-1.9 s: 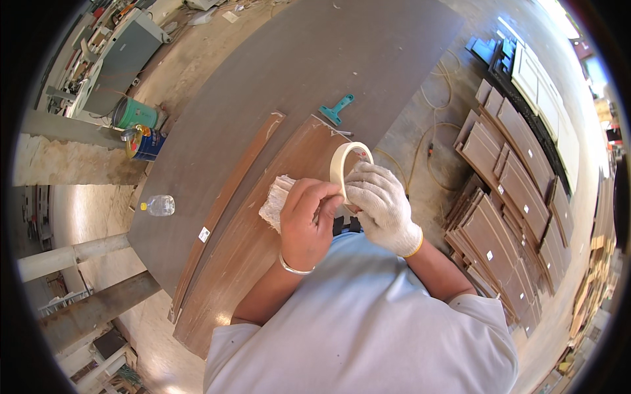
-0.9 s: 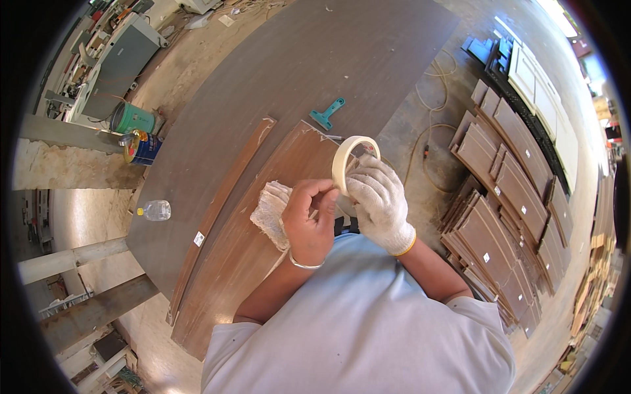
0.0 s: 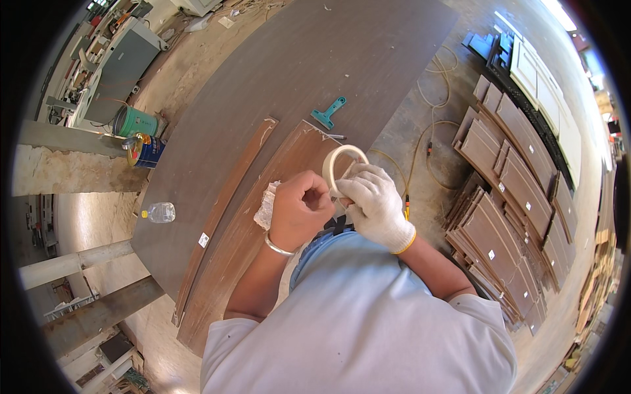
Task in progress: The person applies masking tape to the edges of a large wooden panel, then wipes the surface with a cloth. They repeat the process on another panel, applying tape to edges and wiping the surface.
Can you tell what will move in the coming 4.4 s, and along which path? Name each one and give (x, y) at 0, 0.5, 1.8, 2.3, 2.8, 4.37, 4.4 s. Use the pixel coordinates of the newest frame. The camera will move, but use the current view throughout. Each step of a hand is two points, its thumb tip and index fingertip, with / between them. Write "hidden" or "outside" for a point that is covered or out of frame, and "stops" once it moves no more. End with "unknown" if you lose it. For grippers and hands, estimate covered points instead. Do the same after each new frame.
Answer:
roll of masking tape: (345, 170) (328, 198) (361, 198) (382, 200) (379, 177) (373, 169) (373, 169)
short strip of masking tape: hidden (310, 187) (359, 193) (354, 160) stops
left hand: (325, 199)/(321, 197) (300, 185)/(301, 185) (347, 196)/(338, 180) (346, 165)/(340, 156) (349, 167)/(341, 159) (343, 166)/(341, 165) (343, 166)/(341, 165)
right hand: (351, 203)/(341, 188) (336, 214)/(325, 194) (360, 210)/(361, 207) (388, 207)/(378, 189) (366, 182)/(365, 179) (356, 173)/(358, 174) (356, 173)/(358, 174)

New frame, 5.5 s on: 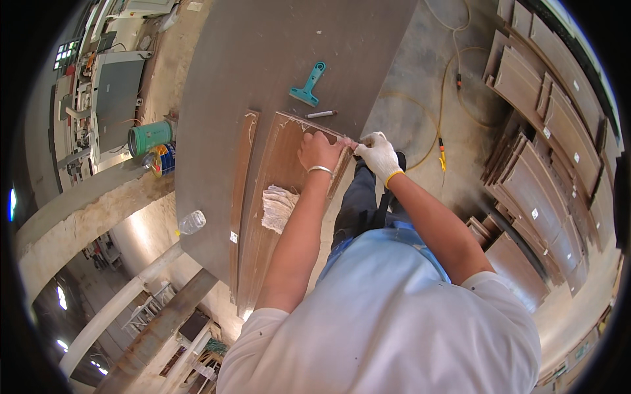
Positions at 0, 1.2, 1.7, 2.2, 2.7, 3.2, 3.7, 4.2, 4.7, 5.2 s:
roll of masking tape: (375, 140) (412, 159) (373, 167) (355, 183) (350, 187) (346, 194) (342, 186) (335, 184) (335, 186) (334, 189)
left hand: (345, 140)/(323, 143) (311, 126)/(309, 131) (355, 196)/(345, 179) (352, 205)/(344, 200) (347, 204)/(341, 204) (345, 200)/(340, 195) (342, 202)/(337, 202) (334, 207)/(329, 204) (336, 206)/(329, 209) (337, 207)/(329, 211)
right hand: (354, 145)/(364, 143) (419, 165)/(405, 148) (387, 192)/(366, 171) (378, 203)/(351, 182) (370, 200)/(352, 178) (355, 208)/(347, 195) (350, 201)/(340, 183) (345, 201)/(341, 189) (344, 203)/(343, 192) (346, 203)/(343, 195)

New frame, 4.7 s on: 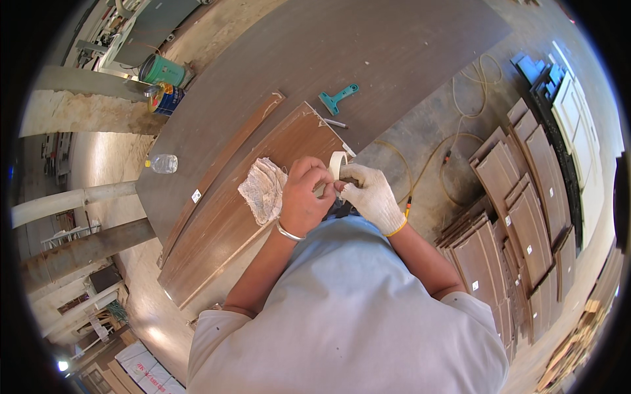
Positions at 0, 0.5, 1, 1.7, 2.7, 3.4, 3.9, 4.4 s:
roll of masking tape: (338, 168) (336, 171) (336, 169) (336, 172) (331, 174) (323, 180) (324, 177) (323, 170)
left hand: (332, 185)/(328, 183) (333, 186)/(328, 183) (329, 186)/(327, 176) (331, 184)/(331, 178) (326, 183)/(324, 181) (315, 174)/(314, 174) (315, 181)/(314, 179) (309, 175)/(309, 172)
right hand: (338, 186)/(339, 179) (339, 187)/(337, 182) (338, 180)/(336, 180) (338, 174)/(333, 172) (345, 163)/(331, 165) (328, 188)/(319, 187) (330, 179)/(321, 171) (320, 188)/(321, 176)

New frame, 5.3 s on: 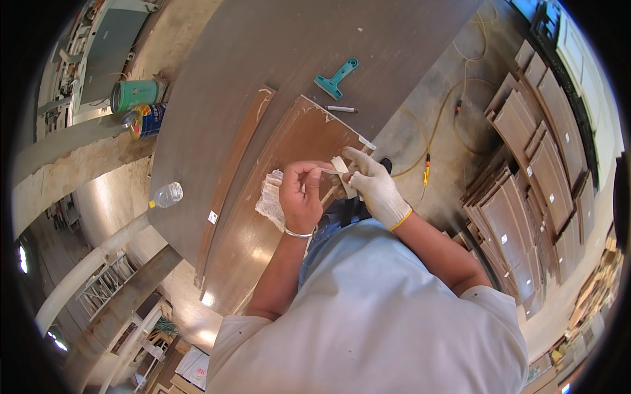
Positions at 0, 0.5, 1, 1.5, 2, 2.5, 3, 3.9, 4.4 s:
roll of masking tape: (344, 175) (346, 158) (347, 155) (364, 158) (384, 141) (382, 114) (366, 110) stops
short strip of masking tape: (329, 171) (328, 133) (324, 128) (293, 112) (321, 114) (329, 115) (326, 112) stops
left hand: (318, 169)/(316, 167) (321, 144)/(321, 141) (314, 127)/(316, 128) (279, 114)/(282, 116) (320, 119)/(312, 115) (323, 118)/(315, 116) (324, 117)/(316, 117) (319, 113)/(312, 113) (318, 113)/(312, 113)
right hand: (347, 177)/(347, 152) (352, 171)/(352, 138) (351, 165)/(350, 139) (371, 168)/(367, 143) (390, 162)/(378, 145) (353, 133)/(357, 120) (337, 128)/(342, 120) stops

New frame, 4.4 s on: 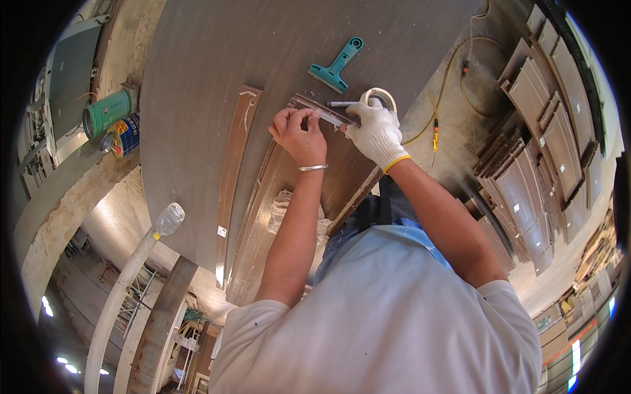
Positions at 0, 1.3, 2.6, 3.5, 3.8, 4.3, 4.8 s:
roll of masking tape: (378, 103) (364, 106) (452, 154) (473, 192) (472, 187) (482, 209) (455, 168)
short strip of masking tape: (330, 117) (311, 108) (327, 120) stops
left hand: (319, 111)/(311, 113) (327, 108)/(305, 94) (329, 101)/(286, 86) (335, 104)/(273, 90) (336, 107)/(276, 96) (315, 97)/(276, 94) (367, 191)/(355, 175)
right hand: (345, 127)/(351, 112) (333, 118)/(344, 108) (444, 149)/(445, 135) (467, 185)/(466, 176) (465, 178)/(464, 169) (475, 192)/(473, 191) (449, 150)/(443, 145)

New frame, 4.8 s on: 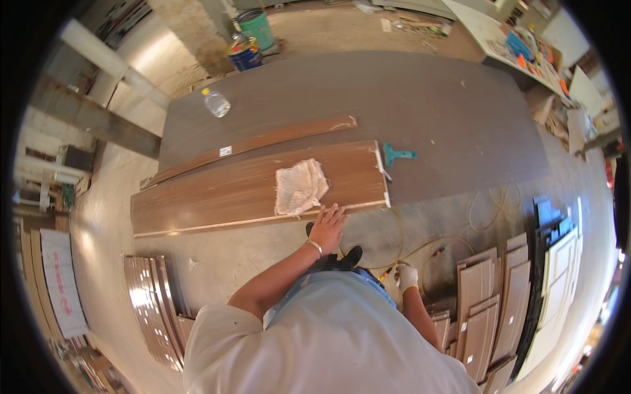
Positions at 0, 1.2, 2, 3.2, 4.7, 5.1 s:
roll of masking tape: (398, 275) (243, 197) (450, 170) (428, 176) hidden hidden
crumpled white cloth: (301, 187) (243, 207) (432, 160) (412, 185) hidden hidden
long wide brown wooden panel: (260, 191) (260, 191) (260, 191) (225, 201) (173, 353) outside
left hand: (338, 231)/(345, 213) (247, 259)/(241, 250) (298, 253)/(294, 248) (205, 226)/(212, 230) (222, 393)/(222, 389) outside
right hand: (399, 266)/(397, 261) (250, 214)/(250, 213) (432, 172)/(438, 161) (353, 202)/(348, 212) (138, 220)/(142, 214) (133, 312)/(137, 305)

